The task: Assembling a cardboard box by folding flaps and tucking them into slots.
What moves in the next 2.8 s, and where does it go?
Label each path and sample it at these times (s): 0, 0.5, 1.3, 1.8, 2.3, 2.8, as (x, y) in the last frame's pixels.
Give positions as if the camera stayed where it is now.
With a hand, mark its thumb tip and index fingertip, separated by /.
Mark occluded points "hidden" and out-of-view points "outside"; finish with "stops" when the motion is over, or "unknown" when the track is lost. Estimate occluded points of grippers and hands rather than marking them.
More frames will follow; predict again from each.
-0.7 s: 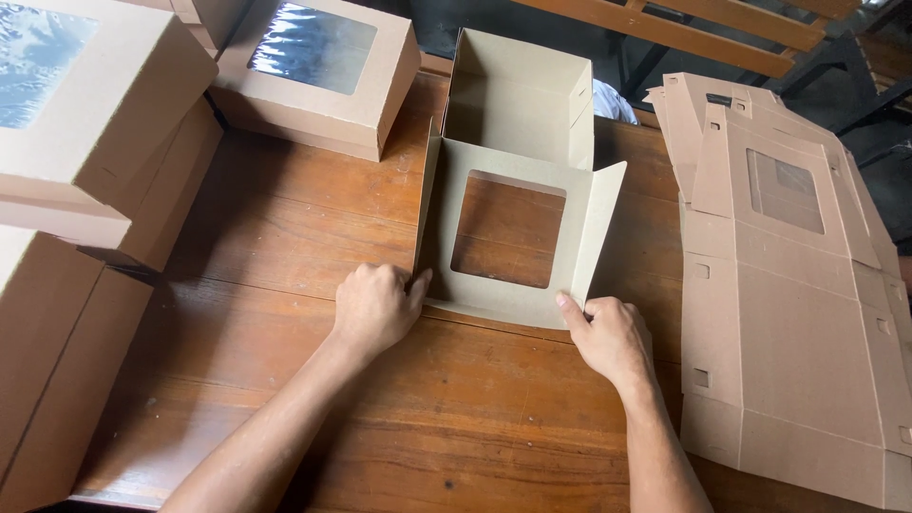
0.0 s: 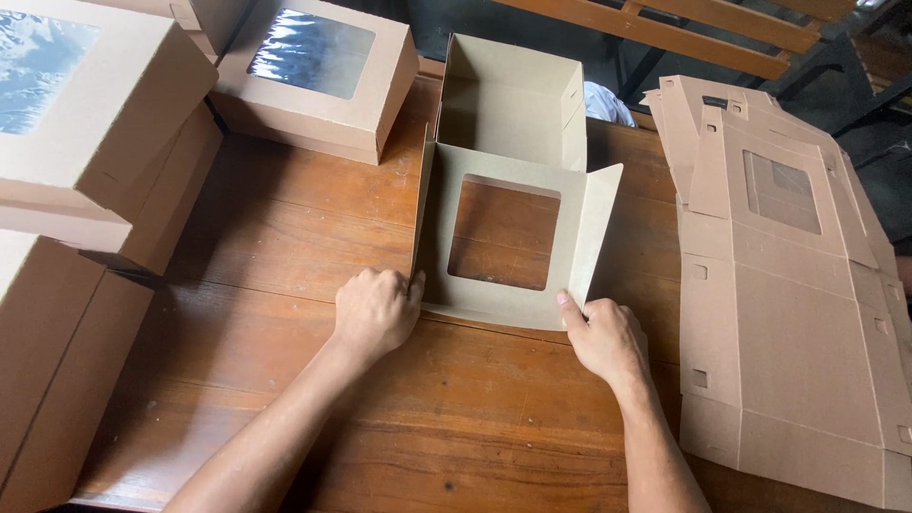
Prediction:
open cardboard box with windowed lid: (510, 174) (513, 173) (519, 188) (511, 183) (509, 244) (504, 250)
left hand: (420, 282)/(399, 304) (429, 270)/(399, 303) (389, 285)/(412, 207) (399, 257)/(411, 208) (408, 291)/(381, 254) (443, 283)/(419, 213)
right hand: (563, 299)/(575, 345) (559, 294)/(576, 344) (688, 381)/(647, 244) (585, 306)/(630, 228) (618, 299)/(652, 268) (635, 254)/(620, 238)

